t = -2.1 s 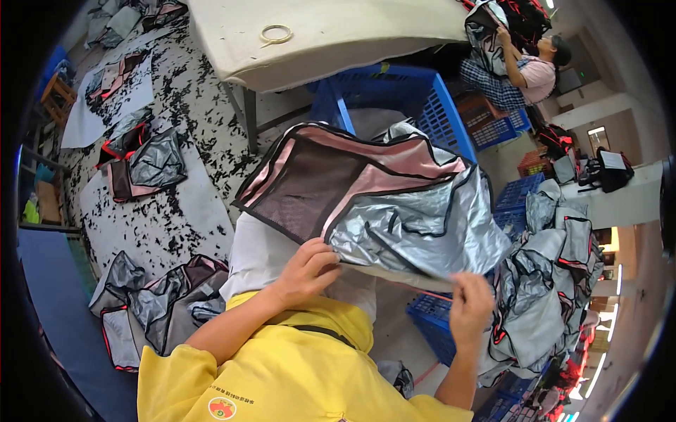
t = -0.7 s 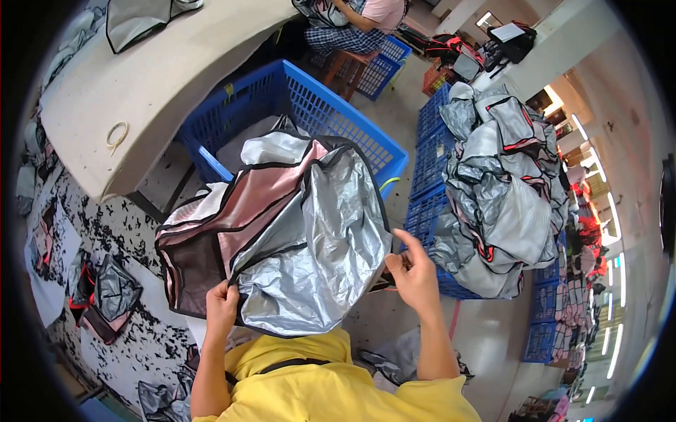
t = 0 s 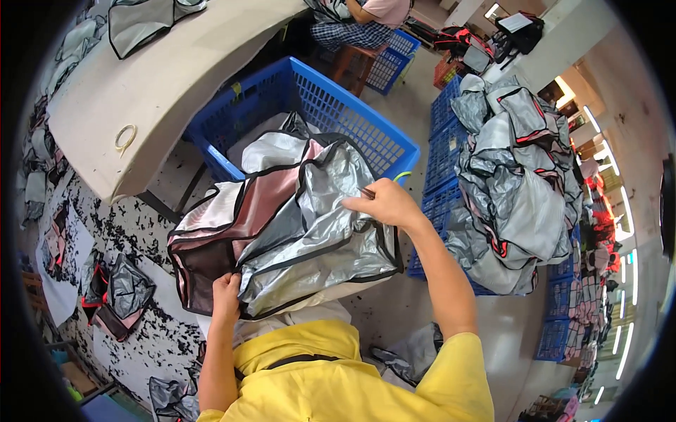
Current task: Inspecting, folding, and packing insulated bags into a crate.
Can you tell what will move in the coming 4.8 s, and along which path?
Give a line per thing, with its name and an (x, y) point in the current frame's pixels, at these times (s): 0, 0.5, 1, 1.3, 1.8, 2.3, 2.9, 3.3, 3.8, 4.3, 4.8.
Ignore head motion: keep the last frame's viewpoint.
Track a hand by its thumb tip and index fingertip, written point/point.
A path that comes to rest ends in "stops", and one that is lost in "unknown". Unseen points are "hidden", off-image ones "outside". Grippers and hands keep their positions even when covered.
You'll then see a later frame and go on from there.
pink and silver insulated bag: (287, 227) (284, 224) (287, 220) (283, 221) (288, 241) (272, 247) (296, 231) (282, 232) (296, 241) (298, 245) (291, 237)
black thread snips with red cord: (367, 193) hidden hidden hidden (485, 251) (459, 254) (429, 257) (425, 259) (437, 250) stops
left hand: (238, 274)/(243, 281) (244, 275)/(247, 284) (240, 267)/(243, 277) (229, 252)/(234, 258) (258, 313)/(250, 318) (250, 305)/(248, 309) (235, 289)/(231, 294) (224, 295)/(223, 288) outside outside (264, 290)/(272, 297)
right hand: (345, 204)/(375, 211) (380, 225)/(389, 216) (405, 226)/(412, 226) (412, 243)/(418, 241) (459, 249)/(461, 251) (351, 214)/(357, 201) (414, 253)/(417, 252) (410, 255)/(415, 254) (417, 250)/(424, 250) stops

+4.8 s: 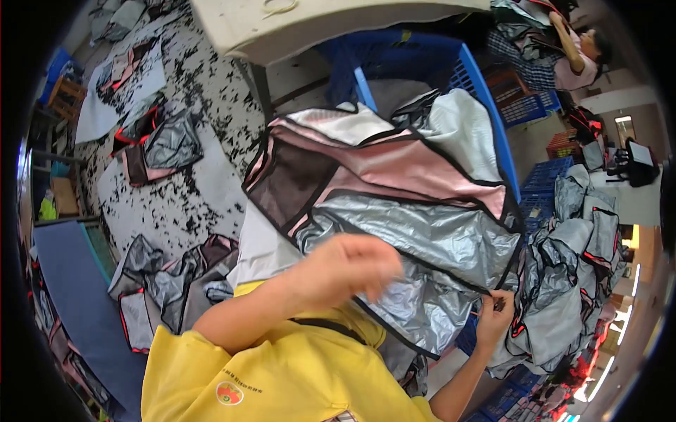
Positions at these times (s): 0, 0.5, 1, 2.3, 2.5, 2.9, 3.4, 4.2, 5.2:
pink and silver insulated bag: (391, 206) (393, 203) (389, 209) (400, 198) (403, 195) (397, 205) (410, 209) (490, 213) (398, 193)
black thread snips with red cord: (499, 305) (499, 304) (499, 303) (507, 296) (512, 301) (494, 301) (489, 302) (603, 260) (521, 236)
left hand: (391, 266)/(392, 276) (322, 215)/(337, 214) outside (305, 196)/(304, 195) (376, 219)/(375, 211) (366, 211)/(370, 194) (351, 167)/(349, 156) (319, 104)/(349, 65) (343, 216)/(352, 196)
right hand: (488, 293)/(493, 297) (488, 294)/(492, 298) (488, 293)/(492, 298) (495, 289)/(500, 293) (499, 292)/(505, 295) (481, 293)/(486, 294) (476, 292)/(483, 293) (590, 234)/(591, 240) (513, 218)/(514, 218)

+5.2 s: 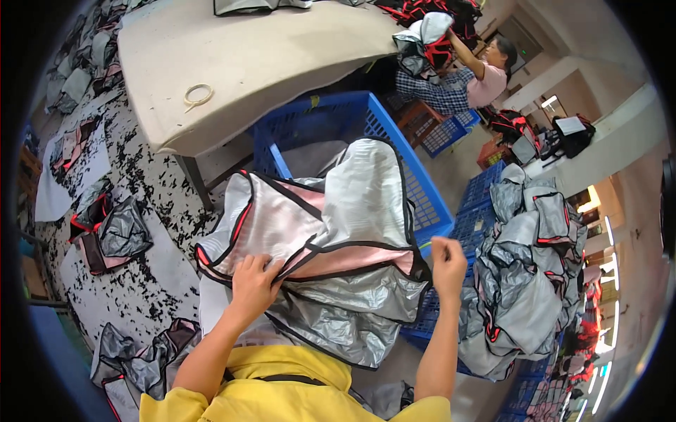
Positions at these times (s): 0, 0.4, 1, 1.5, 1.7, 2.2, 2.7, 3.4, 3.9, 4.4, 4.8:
pink and silver insulated bag: (322, 251) (321, 248) (334, 230) (326, 239) (325, 239) (334, 235) (350, 232) (340, 238) (335, 235) (326, 226) (324, 227)
black thread snips with red cord: (447, 254) (412, 168) (485, 286) (435, 314) (433, 313) (433, 312) (453, 311) hidden hidden (412, 287) (401, 308)
left hand: (280, 281)/(283, 262) (284, 273)/(286, 256) (257, 288)/(274, 264) (265, 302)/(280, 278) (265, 301)/(278, 277) (318, 289)/(319, 270) (381, 186)/(377, 186) (367, 163)/(365, 159) (333, 263)/(335, 277) (291, 289)/(292, 286) (274, 288)/(270, 281)
right hand: (433, 242)/(436, 241) (396, 162)/(404, 176) (474, 270)/(475, 266) (428, 302)/(427, 301) (422, 304)/(423, 301) (424, 306)/(423, 305) (442, 300)/(441, 295) (407, 287)/(406, 279) (390, 319)/(383, 316) (398, 276)/(404, 268) (392, 288)/(390, 283)

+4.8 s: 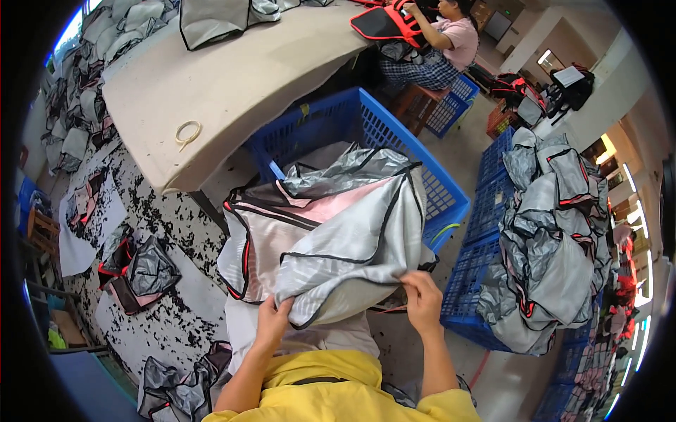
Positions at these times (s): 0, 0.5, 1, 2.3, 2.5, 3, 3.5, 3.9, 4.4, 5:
pink and silver insulated bag: (330, 234) (337, 233) (340, 242) (340, 247) stops
black thread snips with red cord: (416, 303) (411, 323) (405, 327) (449, 256) hidden hidden hidden (409, 229) (398, 266) (400, 258)
left hand: (293, 301)/(290, 295) (351, 291)/(350, 277) (306, 266)/(305, 268) (378, 341)/(396, 315) (377, 342)/(395, 316) (385, 340)/(400, 316) (386, 340)/(401, 315) (387, 340)/(400, 315) (388, 340)/(393, 330) (388, 338)/(397, 324)
right hand: (406, 283)/(402, 279) (403, 315)/(401, 311) (399, 322)/(394, 316) (448, 262)/(452, 249) (427, 243)/(427, 230) (409, 238)/(416, 232) (411, 236)/(416, 230) (414, 235)/(418, 225) (408, 255)/(386, 255) (408, 248)/(394, 252)

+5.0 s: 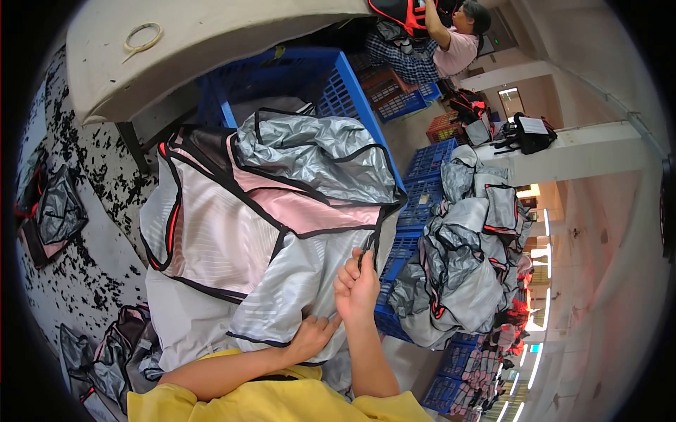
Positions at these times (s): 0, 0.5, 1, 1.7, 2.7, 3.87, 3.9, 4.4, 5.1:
pink and silver insulated bag: (281, 225) (280, 226) (281, 227) (280, 227) (300, 231) (334, 254) stops
left hand: (327, 332)/(337, 319) (327, 332)/(337, 320) (326, 332)/(335, 321) (325, 333)/(330, 325) (242, 322)/(242, 295) (275, 319)/(262, 321) (271, 320)/(261, 319) (265, 307)/(265, 306) (270, 314)/(273, 303)
right hand: (370, 251)/(355, 251) (371, 252)/(354, 254) (368, 252)/(351, 253) (370, 249)/(352, 253) (330, 299)/(330, 291) (504, 174)/(519, 162) (504, 171)/(519, 160) (507, 199)/(524, 181) (488, 221)/(505, 217)

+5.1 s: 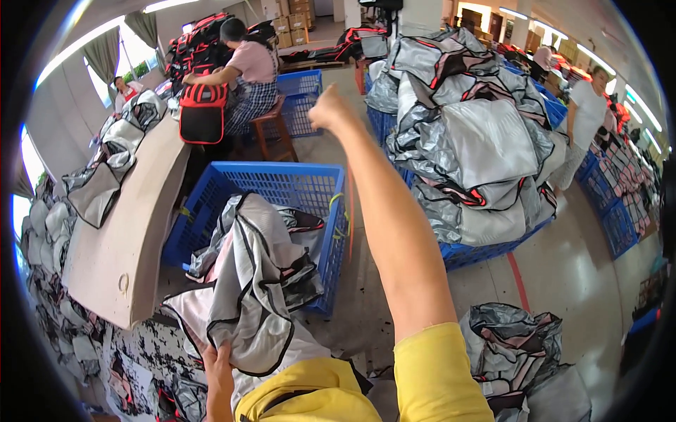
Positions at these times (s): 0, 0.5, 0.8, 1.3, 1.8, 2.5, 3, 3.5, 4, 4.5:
pink and silver insulated bag: (243, 283) (233, 288) (228, 288) (234, 281) (248, 277) (217, 286) (214, 298) (219, 302) (229, 294) (225, 294)
black thread snips with red cord: hidden hidden hidden (298, 303) hidden hidden (290, 319) (300, 277) (328, 291) hidden
left hand: (225, 344)/(230, 338) (232, 348)/(238, 349) (235, 348)/(242, 346) (244, 347)/(249, 343) (239, 330)/(246, 324) (260, 347)/(266, 344) (237, 303)/(227, 306) (226, 324)/(235, 327) (230, 325)/(238, 329) (250, 358)/(246, 358)
right hand: (314, 116)/(338, 84) (283, 122)/(302, 84) (236, 195)/(242, 206) (293, 304)/(294, 310) (238, 345)/(241, 338) (290, 311)/(298, 318) (278, 322)/(288, 328) (291, 280)/(302, 289) (318, 294)/(328, 301) (292, 254)/(297, 262)

